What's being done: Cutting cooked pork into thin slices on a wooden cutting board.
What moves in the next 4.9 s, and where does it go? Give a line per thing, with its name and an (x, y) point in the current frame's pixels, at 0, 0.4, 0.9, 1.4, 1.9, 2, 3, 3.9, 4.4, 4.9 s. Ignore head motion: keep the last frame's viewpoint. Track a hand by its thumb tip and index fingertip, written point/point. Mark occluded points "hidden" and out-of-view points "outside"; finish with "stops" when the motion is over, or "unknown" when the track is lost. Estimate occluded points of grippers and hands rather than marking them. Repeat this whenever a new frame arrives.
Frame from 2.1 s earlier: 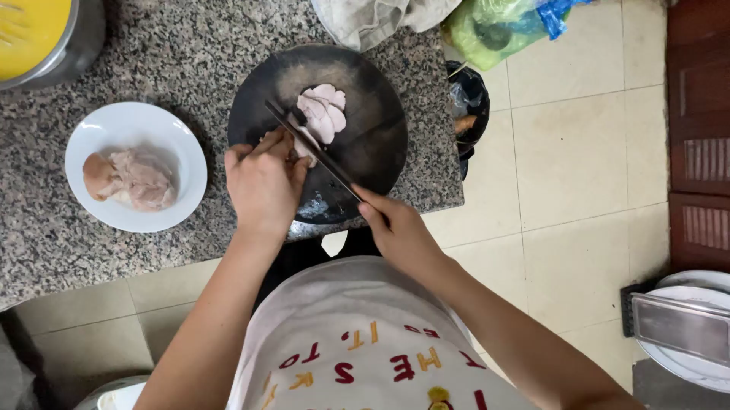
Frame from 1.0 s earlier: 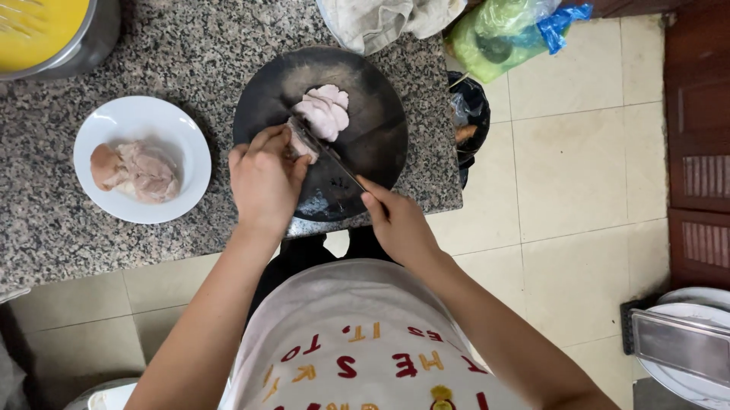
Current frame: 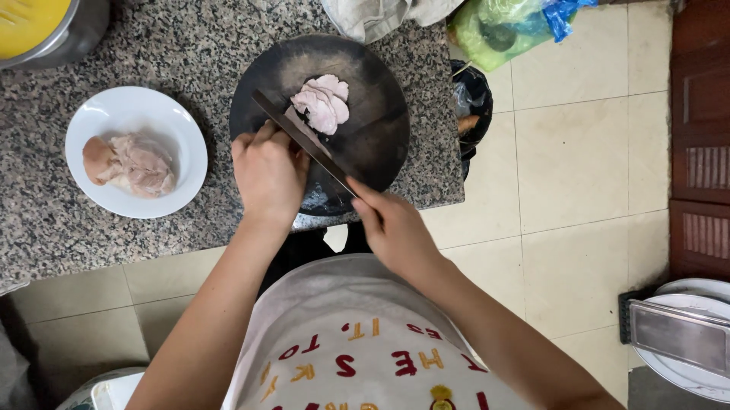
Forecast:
kitchen knife: (308, 146) (319, 158) (318, 150) (326, 157) (311, 134) (298, 121) (330, 169) (289, 124) (302, 138) (317, 148)
right hand: (356, 205)/(350, 178) (364, 214)/(358, 188) (358, 206)/(353, 183) (364, 213)/(359, 189) (349, 191)/(346, 171) (339, 176)/(336, 155) (379, 229)/(372, 202) (332, 178)/(327, 155) (347, 192)/(342, 167) (355, 197)/(347, 175)

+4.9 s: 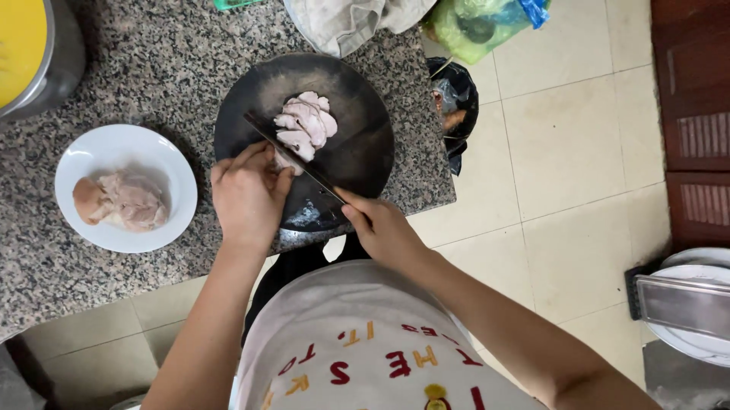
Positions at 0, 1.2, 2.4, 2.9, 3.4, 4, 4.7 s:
kitchen knife: (299, 161) (314, 188) (297, 166) (305, 171) (304, 166) (321, 170) (313, 185)
right hand: (341, 206)/(332, 184) (369, 243)/(359, 214) (346, 216)/(339, 193) (348, 217)/(340, 193) (348, 217)/(342, 196) (358, 209)/(354, 190) (366, 236)/(359, 210)

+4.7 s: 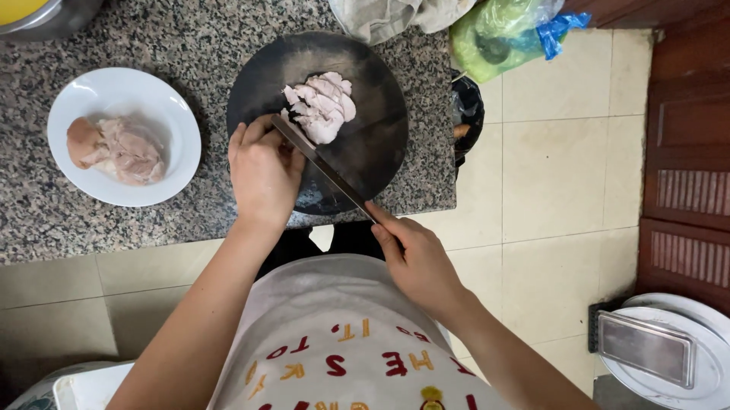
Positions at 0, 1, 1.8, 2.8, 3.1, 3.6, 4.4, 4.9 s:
kitchen knife: (326, 170) (284, 129) (284, 133) (299, 145) (282, 125) (326, 159) stops
small chunk of cooked pork: (292, 133) (289, 132) (290, 136) (293, 142) (292, 144) (285, 149) stops
left hand: (296, 150)/(292, 148) (295, 149)/(292, 139) (294, 157)/(292, 139) (293, 159)/(283, 139) (294, 157)/(284, 137) (285, 167)/(271, 141) (292, 167)/(262, 135) (291, 167)/(286, 148)
right hand: (374, 229)/(369, 202) (333, 188)/(328, 166) (329, 190)/(325, 164) (341, 198)/(334, 171) (326, 180)/(321, 159) (360, 200)/(352, 180) (361, 211)/(352, 187) (362, 210)/(352, 188)

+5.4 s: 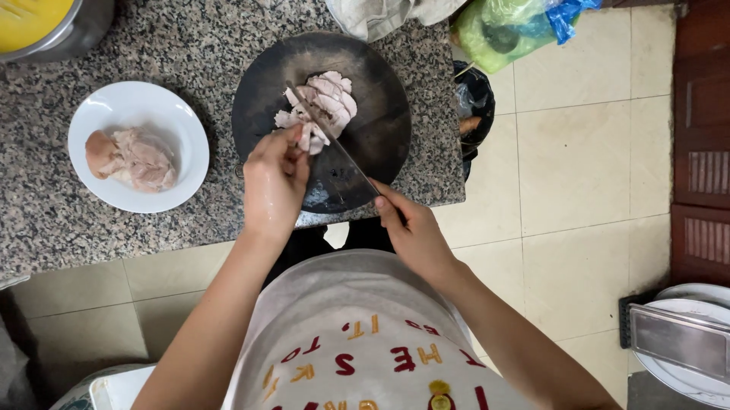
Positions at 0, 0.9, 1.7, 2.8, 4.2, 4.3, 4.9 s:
kitchen knife: (335, 141) (325, 184) (345, 160) (317, 177) (306, 173) (303, 172) (308, 176)
small chunk of cooked pork: (308, 138) (296, 152) (306, 159) (286, 151) (277, 153) (276, 153) (269, 155)
left hand: (301, 155)/(301, 132) (284, 176)/(260, 148) (299, 172)/(296, 163) (302, 173)/(262, 136) (282, 177)/(255, 145) (280, 179)/(247, 144) (278, 170)/(245, 145)
right hand: (377, 200)/(367, 180) (383, 233)/(371, 212) (397, 221)/(387, 199) (375, 227)/(367, 204) (361, 211)/(348, 190) (358, 210)/(347, 191) (367, 219)/(357, 198)

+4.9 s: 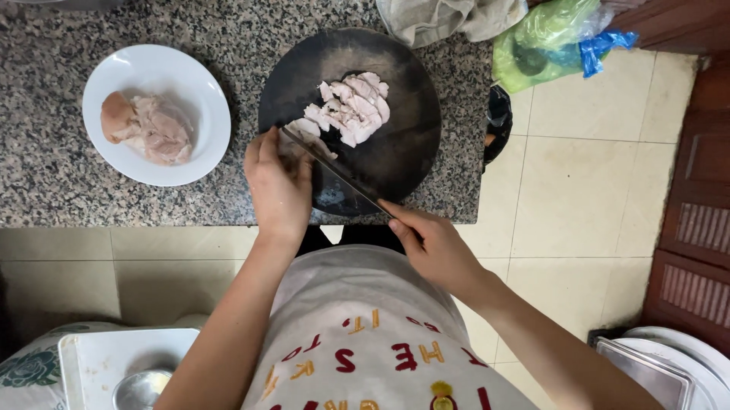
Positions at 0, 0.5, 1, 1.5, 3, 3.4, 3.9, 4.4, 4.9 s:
kitchen knife: (336, 171) (317, 155) (308, 144) (337, 167) (354, 181) (353, 177) (340, 164) (315, 139) (341, 173)
small chunk of cooked pork: (297, 142) (296, 141) (291, 146) (291, 145) (309, 160) stops
left hand: (303, 158)/(273, 128) (305, 157)/(273, 131) (309, 158)/(274, 132) (304, 159)/(272, 134) (325, 176)/(295, 148) (330, 174)/(301, 146) (331, 172)/(303, 149) stops
right hand: (391, 224)/(382, 201) (365, 204)/(355, 183) (345, 183)/(337, 162) (378, 207)/(371, 183) (408, 234)/(399, 208) (408, 227)/(398, 203) (394, 215)/(385, 192) (365, 187)/(358, 166) (397, 224)/(387, 201)

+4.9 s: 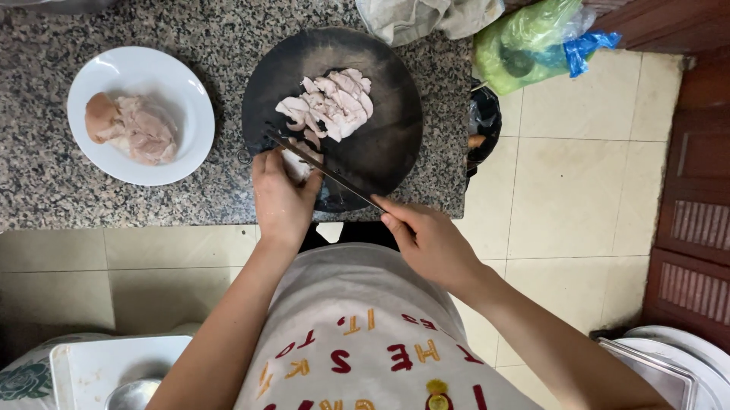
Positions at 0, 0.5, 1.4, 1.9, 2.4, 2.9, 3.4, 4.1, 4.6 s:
kitchen knife: (326, 171) (325, 168) (295, 147) (319, 161) (327, 189) (318, 187) (327, 190) (331, 167) (322, 174)
small chunk of cooked pork: (298, 163) (296, 163) (296, 162) (282, 159) (271, 158) (266, 160) (261, 146) (272, 141) (282, 156)
left hand: (316, 173)/(285, 152) (315, 172)/(281, 149) (314, 173)/(285, 151) (300, 169)/(268, 145) (284, 173)/(253, 146) (265, 163)/(250, 144) (245, 141)/(241, 136) (266, 138)/(258, 126) (286, 173)/(263, 159)
right hand: (384, 220)/(373, 197) (382, 214)/(372, 192) (349, 191)/(340, 171) (373, 202)/(362, 183) (376, 224)/(365, 207) (376, 223)/(362, 208) (391, 231)/(376, 213) (382, 220)/(371, 202) (372, 226)/(363, 205)

